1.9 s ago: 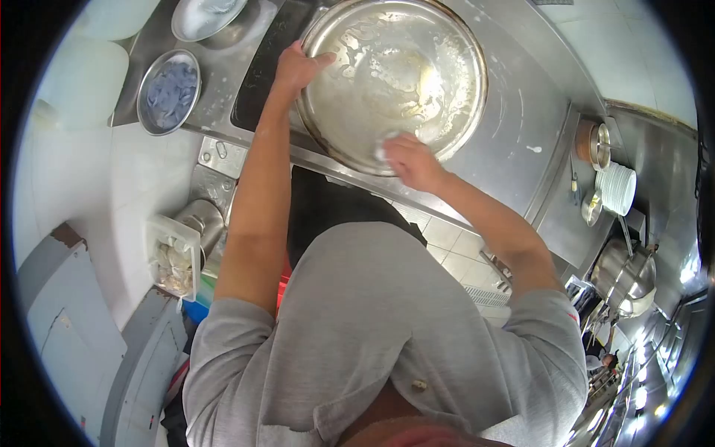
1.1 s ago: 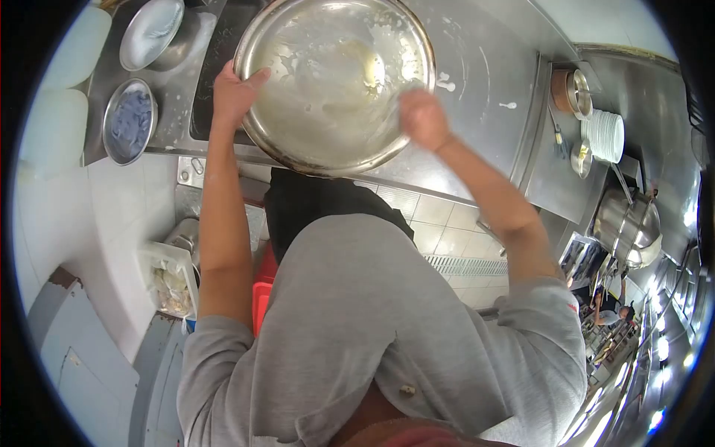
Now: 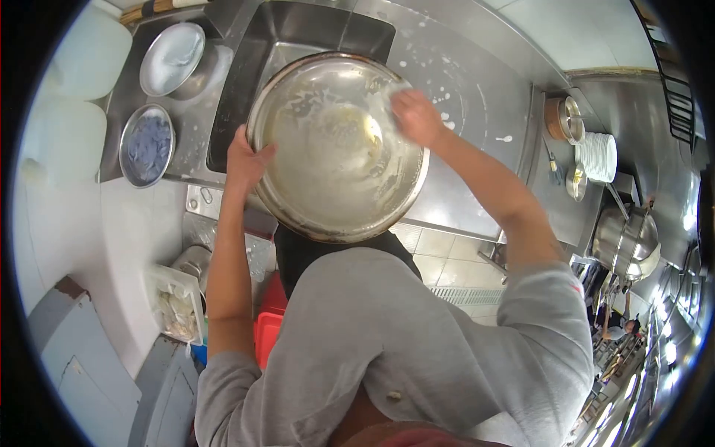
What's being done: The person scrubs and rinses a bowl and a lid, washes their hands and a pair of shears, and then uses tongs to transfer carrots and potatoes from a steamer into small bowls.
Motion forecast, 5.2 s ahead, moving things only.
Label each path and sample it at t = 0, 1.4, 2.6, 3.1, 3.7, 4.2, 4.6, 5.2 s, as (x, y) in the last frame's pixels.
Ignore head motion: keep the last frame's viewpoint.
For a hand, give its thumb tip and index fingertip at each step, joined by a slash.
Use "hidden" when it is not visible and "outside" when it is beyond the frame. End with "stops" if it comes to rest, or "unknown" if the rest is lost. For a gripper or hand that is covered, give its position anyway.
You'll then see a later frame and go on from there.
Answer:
large round steel lid: (338, 146) (340, 147) (323, 170) (321, 171) (323, 170) (320, 174) (326, 177) (327, 171)
blue-gray scouring sponge: (397, 98) (387, 191) (270, 175) (291, 98) (256, 123) (297, 91) (297, 95) (370, 82)
left hand: (273, 144)/(262, 130) (276, 138)/(266, 123) (256, 134)/(260, 132) (268, 158)/(258, 137) (268, 158)/(259, 141) (265, 164)/(257, 147) stops
right hand: (400, 115)/(396, 109) (396, 205)/(392, 204) (280, 182)/(271, 179) (309, 108)/(283, 86) (277, 122)/(258, 113) (312, 96)/(301, 82) (315, 99)/(314, 86) (368, 97)/(373, 89)

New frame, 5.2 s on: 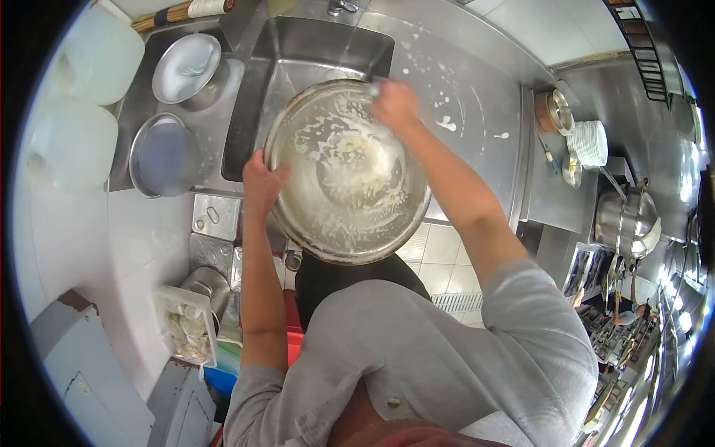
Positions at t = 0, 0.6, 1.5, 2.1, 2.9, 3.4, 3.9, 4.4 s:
large round steel lid: (347, 171) (349, 171) (353, 171) (353, 173) (356, 176) (364, 171) (367, 165) (367, 158)
blue-gray scouring sponge: (379, 88) (309, 97) (394, 102) (397, 104) (410, 121) (373, 96) (326, 121) (359, 133)
left hand: (288, 163)/(279, 152) (286, 164)/(279, 152) (283, 153)/(279, 142) (292, 179)/(281, 169) (301, 204)/(288, 191) (302, 159)/(295, 142) (308, 167)/(298, 156) (309, 163)/(301, 150)
right hand: (378, 102)/(382, 95) (324, 100)/(324, 91) (401, 111)/(396, 97) (391, 109)/(394, 102) (414, 130)/(417, 113) (375, 106)/(376, 87) (336, 121)/(338, 121) (361, 140)/(358, 139)

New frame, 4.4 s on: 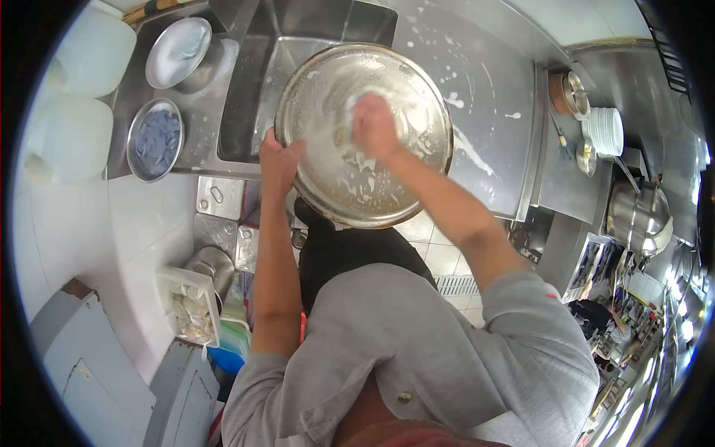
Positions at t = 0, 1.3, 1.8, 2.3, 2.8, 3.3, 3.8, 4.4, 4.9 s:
large round steel lid: (364, 135) (364, 124) (365, 122) (365, 122) (365, 120) (365, 123) (362, 128) (358, 123) (354, 125)
blue-gray scouring sponge: (356, 108) (363, 83) (363, 77) (379, 93) (392, 127) (430, 99) (400, 79) (408, 68) (312, 52)
left hand: (302, 141)/(295, 128) (303, 132)/(292, 121) (303, 132)/(292, 121) (304, 134)/(293, 123) (304, 132)/(291, 121) (304, 134)/(290, 121) (298, 157)/(285, 149) (293, 106)/(283, 89) (292, 118)/(284, 106)
right hand: (359, 116)/(356, 115) (359, 93)/(359, 97) (365, 85)/(363, 83) (379, 96)/(377, 97) (396, 130)/(395, 131) (427, 108)/(423, 104) (402, 88)/(398, 84) (409, 73)/(410, 63) (322, 67)/(309, 43)

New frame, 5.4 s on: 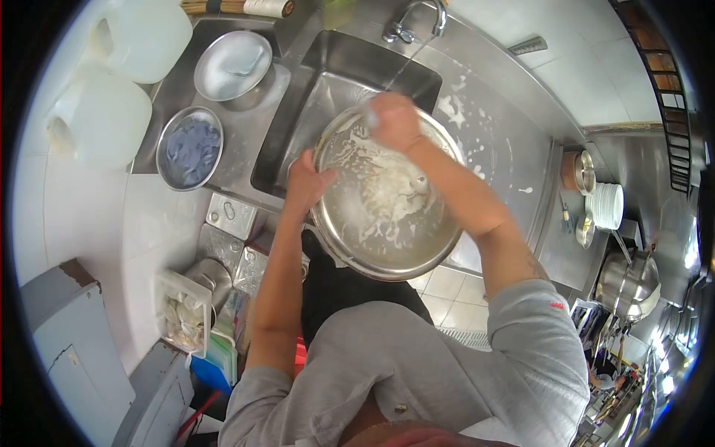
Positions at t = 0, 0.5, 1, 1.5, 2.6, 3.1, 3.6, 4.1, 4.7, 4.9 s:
large round steel lid: (388, 190) (385, 194) (389, 194) (384, 199) (382, 197) (385, 196) (379, 200) (379, 202) (382, 198) (384, 194)
blue-gray scouring sponge: (373, 115) (399, 93) (342, 121) (405, 116) (411, 116) (330, 130) (445, 154) (443, 156) (451, 164) (456, 204)
left hand: (336, 170)/(326, 156) (330, 179)/(322, 165) (329, 177)/(322, 162) (327, 187)/(317, 175) (327, 227)/(321, 206) (324, 177)/(315, 166) (319, 197)/(310, 185) (316, 205)/(307, 189) (322, 203)/(313, 189) (322, 197)/(313, 183)
right hand: (375, 121)/(370, 109) (396, 93)/(393, 85) (349, 134)/(344, 123) (402, 126)/(404, 116) (414, 129)/(414, 110) (335, 141)/(332, 128) (441, 162)/(449, 155) (441, 166)/(448, 157) (432, 183)/(445, 164) (442, 220)/(449, 202)

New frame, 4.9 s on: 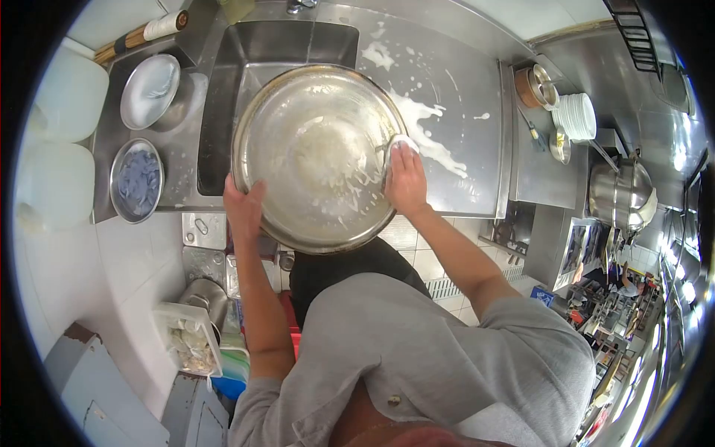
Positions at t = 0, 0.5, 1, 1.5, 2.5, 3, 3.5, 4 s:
blue-gray scouring sponge: (401, 146) (389, 102) (381, 95) (386, 188) (315, 222) (395, 157) (382, 110) (410, 158)
left hand: (259, 181)/(248, 170) (260, 172)/(248, 158) (260, 164)/(248, 153) stops
right hand: (392, 167)/(394, 146) (392, 126)/(380, 113) (390, 115)/(378, 108) (391, 198)/(377, 192) (332, 234)/(317, 226) (401, 172)/(396, 167) (385, 132)/(381, 126) (406, 164)/(408, 152)

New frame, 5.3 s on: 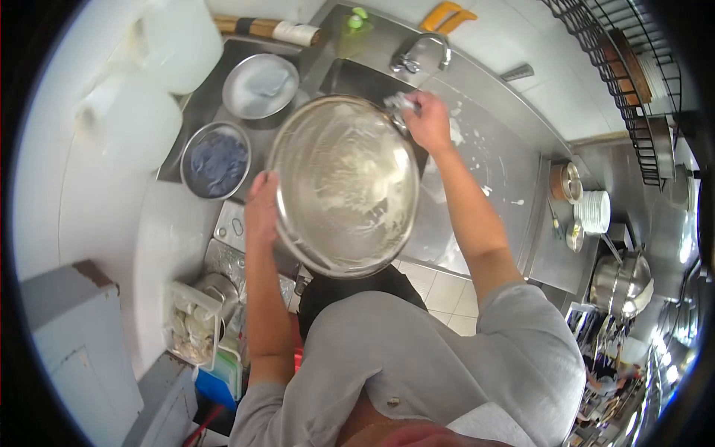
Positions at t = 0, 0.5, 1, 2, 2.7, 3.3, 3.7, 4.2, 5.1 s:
large round steel lid: (344, 187) (347, 138) (377, 144) (397, 153) (393, 160) (415, 133) (411, 126) (365, 107) (370, 144)
blue-gray scouring sponge: (402, 106) (498, 145) stops
left hand: (273, 172)/(271, 170) (335, 128)/(335, 122) (362, 123)/(360, 120) (421, 85)/(427, 83) (424, 104)/(423, 105) (362, 104)/(346, 99) (340, 107)/(341, 103) (318, 76)/(314, 73) (352, 126)/(348, 118)
right hand: (408, 110)/(410, 99) (420, 67)/(414, 68) (404, 73)/(403, 66) (440, 66)/(423, 67) (399, 128)/(402, 128) (475, 148)/(472, 132) (479, 138)/(472, 136) (425, 90)/(420, 89) (481, 134)/(486, 119)

